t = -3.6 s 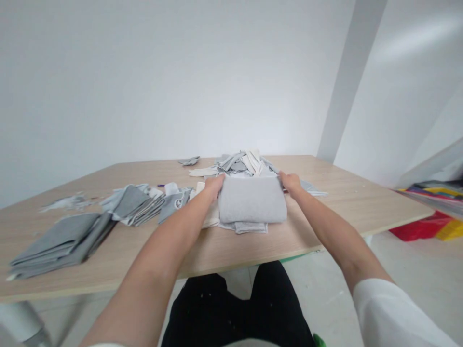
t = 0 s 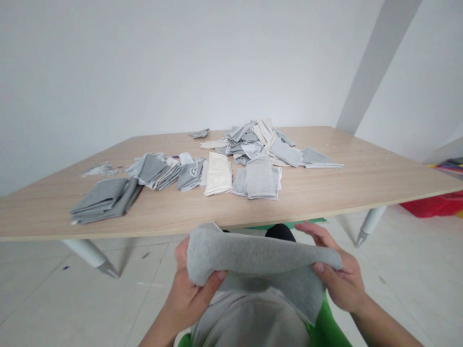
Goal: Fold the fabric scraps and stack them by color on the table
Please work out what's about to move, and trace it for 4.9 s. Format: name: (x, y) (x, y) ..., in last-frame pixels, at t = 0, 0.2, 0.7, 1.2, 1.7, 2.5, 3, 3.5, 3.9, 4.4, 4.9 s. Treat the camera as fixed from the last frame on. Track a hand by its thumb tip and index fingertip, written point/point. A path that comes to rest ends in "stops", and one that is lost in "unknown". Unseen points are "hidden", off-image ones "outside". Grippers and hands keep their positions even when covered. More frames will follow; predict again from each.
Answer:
large gray fabric piece: (262, 260) (261, 271) (262, 256) (258, 274) (259, 273) (256, 274) (258, 278) (256, 267) (246, 262) (255, 271) (251, 269)
left hand: (217, 273)/(218, 256) (221, 276)/(230, 255) (221, 271)/(225, 265) (211, 253)/(214, 240) (213, 268)/(213, 262) (200, 275)/(208, 248) (202, 272)/(186, 280) (219, 261)/(205, 253) (198, 252)/(191, 245) (209, 253)/(204, 252) (201, 246)/(199, 235)
right hand: (317, 265)/(305, 267) (311, 265)/(297, 246) (311, 260)/(302, 245) (309, 267)/(298, 257) (309, 267)/(298, 253) (308, 271)/(297, 264) (309, 268)/(299, 260) (300, 256)/(293, 251) (289, 278)/(278, 255) (291, 255)/(281, 250) (294, 237)/(292, 223)

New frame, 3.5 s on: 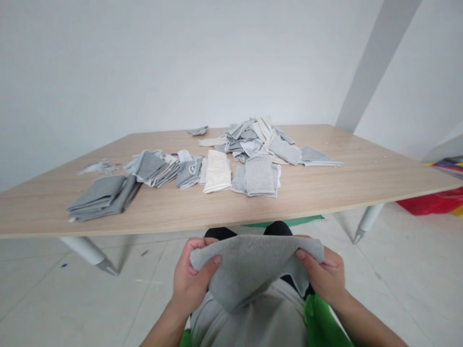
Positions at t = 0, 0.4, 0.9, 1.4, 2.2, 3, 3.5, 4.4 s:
large gray fabric piece: (255, 262) (245, 257) (254, 266) (250, 265) (237, 248) (248, 252) (260, 254) (243, 253)
left hand: (218, 257)/(205, 249) (197, 248)/(190, 241) (208, 249)/(203, 248) (201, 242)/(198, 232) (226, 229)/(220, 223) (227, 244)/(235, 231) (225, 260)/(235, 248) (185, 211)/(192, 207)
right hand: (299, 251)/(292, 247) (287, 273)/(277, 251) (289, 251)/(280, 246) (292, 233)/(291, 220) (248, 284)/(250, 249) (277, 246)/(272, 231) (289, 247)/(282, 247) (299, 208)/(293, 205)

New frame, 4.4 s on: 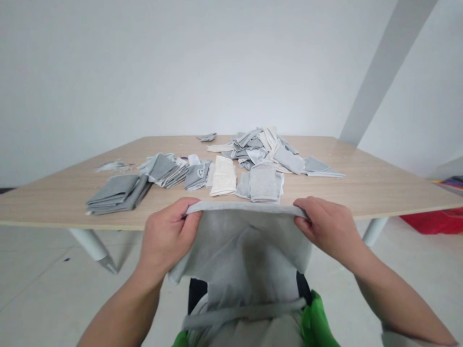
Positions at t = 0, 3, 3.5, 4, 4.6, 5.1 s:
large gray fabric piece: (247, 251) (252, 305) (257, 294) (255, 289) (256, 288) (254, 279)
left hand: (197, 209)/(203, 206) (156, 272)/(161, 267) (216, 246)/(216, 249) (213, 243)/(205, 238) (211, 283)/(210, 292) (213, 264)/(213, 263)
right hand: (300, 213)/(295, 210) (357, 277)/(353, 280) (299, 251)/(303, 257) (295, 249)/(303, 254) (300, 280)/(299, 285) (298, 255)/(296, 257)

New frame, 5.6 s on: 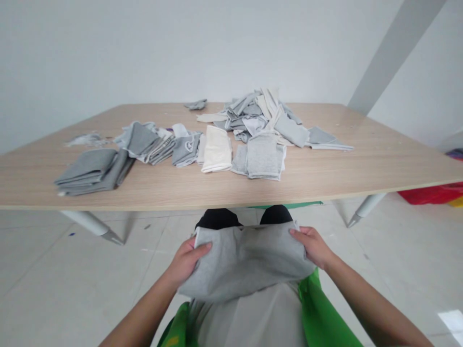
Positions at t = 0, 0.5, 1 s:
large gray fabric piece: (250, 260) (248, 250) (250, 230)
left hand: (214, 245)/(216, 243) (176, 255)/(175, 250) (246, 255)/(257, 233)
right hand: (290, 229)/(288, 238) (333, 237)/(328, 245) (275, 240)/(272, 253)

